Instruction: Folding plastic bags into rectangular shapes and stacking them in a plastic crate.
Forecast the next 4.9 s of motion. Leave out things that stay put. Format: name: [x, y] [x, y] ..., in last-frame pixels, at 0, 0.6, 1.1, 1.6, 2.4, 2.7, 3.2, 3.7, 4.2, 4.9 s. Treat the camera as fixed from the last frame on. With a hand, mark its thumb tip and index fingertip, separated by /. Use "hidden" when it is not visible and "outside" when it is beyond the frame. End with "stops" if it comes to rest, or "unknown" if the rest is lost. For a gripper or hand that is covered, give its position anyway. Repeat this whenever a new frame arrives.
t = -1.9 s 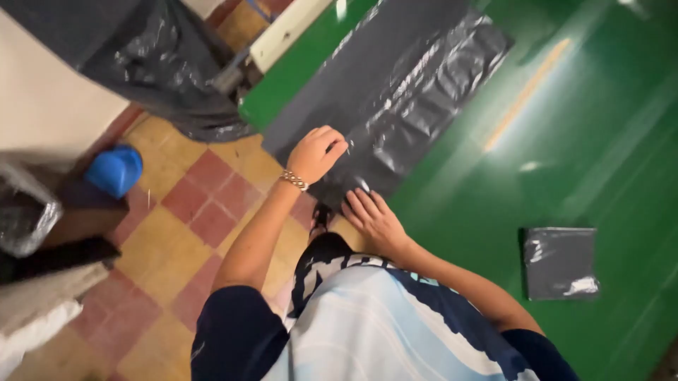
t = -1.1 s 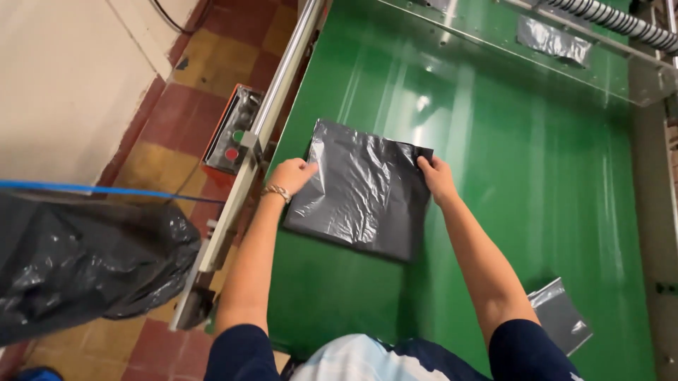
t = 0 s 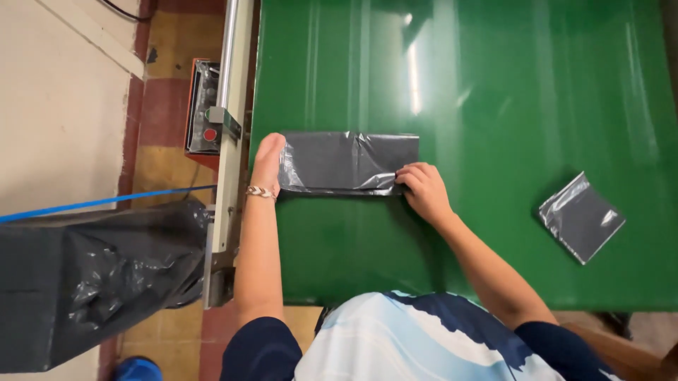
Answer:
dark gray plastic bag: [347, 164] [375, 186] [384, 187] [430, 208] [567, 216] [582, 230] [636, 374] outside outside outside
folded dark gray plastic bag: [581, 218] [581, 218] [581, 218] [581, 218] [563, 221] [580, 233] [631, 378] outside outside outside
left hand: [283, 137]/[276, 134] [346, 246]/[337, 241] [369, 175]/[353, 172] [420, 201]/[413, 199] [552, 195]/[542, 181] [569, 205]/[569, 193] [631, 354]/[641, 350] outside outside outside
right hand: [405, 188]/[398, 182] [353, 241]/[343, 226] [399, 196]/[393, 197] [438, 213]/[443, 202] [592, 226]/[615, 214] [598, 234]/[643, 211] [650, 378]/[652, 358] outside outside outside

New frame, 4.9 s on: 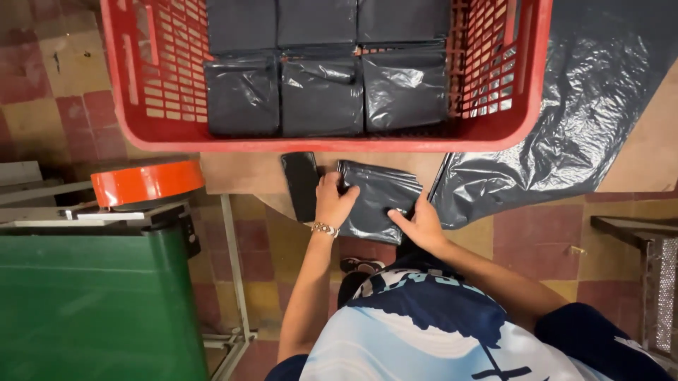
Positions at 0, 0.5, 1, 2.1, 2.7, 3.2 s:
dark gray plastic bag: [378, 201] [404, 229] [253, 74] hidden hidden hidden
folded dark gray plastic bag: [378, 203] [404, 233] [254, 74] hidden hidden hidden
stack of folded dark gray bags: [369, 192] [369, 192] [369, 192] [367, 191] [381, 216] [245, 50]
left hand: [358, 192]/[343, 182] [373, 240]/[358, 222] [175, 105]/[112, 75] [351, 195]/[331, 179] [357, 232]/[347, 217] [179, 262]/[148, 248]
right hand: [391, 210]/[412, 183] [416, 239]/[436, 186] [272, 47]/outside unknown

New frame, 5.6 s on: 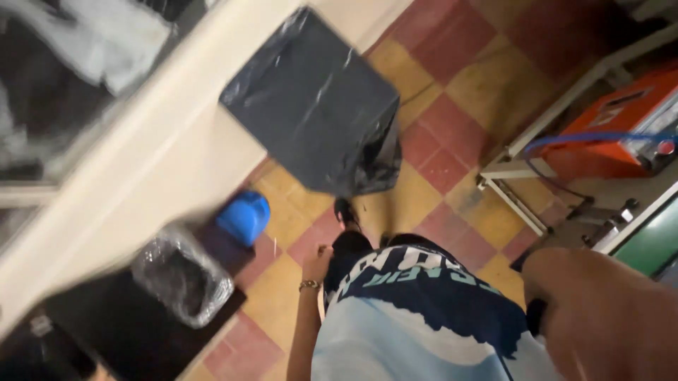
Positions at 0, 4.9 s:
right hand: [662, 266]/[659, 278] outside

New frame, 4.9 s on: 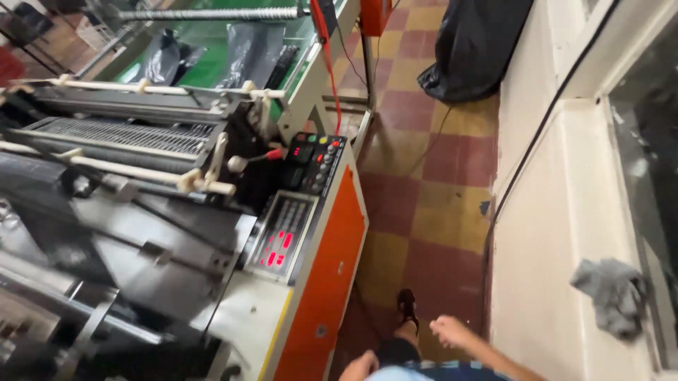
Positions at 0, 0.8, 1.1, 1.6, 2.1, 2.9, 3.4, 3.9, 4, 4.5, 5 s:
right hand: [432, 321]/[436, 332] [492, 135]/[489, 140] [457, 11]/[457, 13] outside outside outside outside outside outside outside outside

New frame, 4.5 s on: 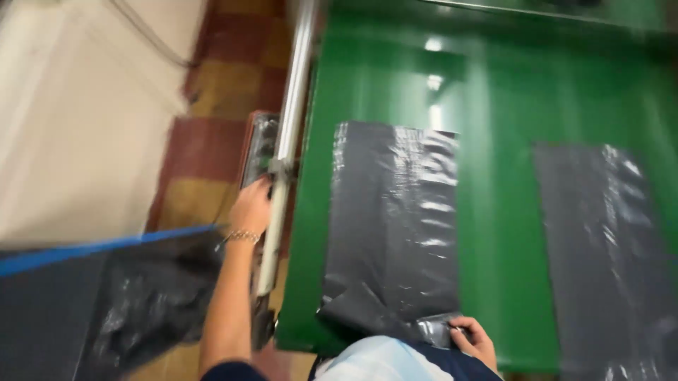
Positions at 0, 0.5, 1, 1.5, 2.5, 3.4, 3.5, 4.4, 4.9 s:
dark gray plastic bag: [392, 233] [390, 229] [393, 232] [395, 197] [390, 178] [392, 207] [395, 204] [406, 255] [418, 248]
left hand: [265, 198]/[270, 180] [258, 194]/[267, 182] [303, 192]/[303, 191] [388, 169]/[386, 198] [396, 198]/[396, 173] [335, 179]/[324, 172] [355, 190]/[343, 169] [382, 278]/[374, 280] [387, 242]/[377, 223]
right hand: [453, 329]/[452, 323] [448, 331]/[447, 327] [455, 314]/[454, 309] [469, 186]/[468, 184] [425, 138]/[443, 121] [433, 240]/[436, 232] [420, 233]/[427, 219] [379, 296]/[375, 288] [465, 334]/[444, 331]

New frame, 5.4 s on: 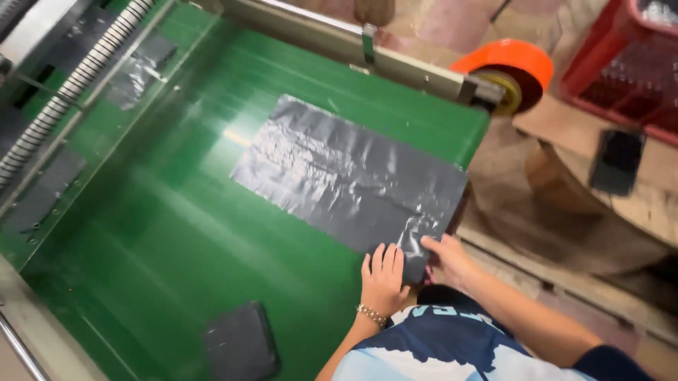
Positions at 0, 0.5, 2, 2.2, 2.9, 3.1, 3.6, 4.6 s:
dark gray plastic bag: [350, 182] [352, 201] [330, 188] [340, 202] [345, 203] [341, 211] [365, 207] [331, 234]
left hand: [411, 287]/[399, 252] [389, 254]/[384, 254] [266, 219]/[290, 205] [256, 240]/[282, 216] [338, 218]/[307, 207] [343, 245]/[303, 231] [367, 224]/[369, 231] [290, 284]/[276, 290]
right hand: [419, 239]/[424, 244] [453, 193]/[454, 167] [316, 139]/[309, 134] [357, 155]/[351, 154] [327, 211]/[312, 188] [338, 185]/[325, 159] [391, 241]/[377, 245] [320, 249]/[309, 231]

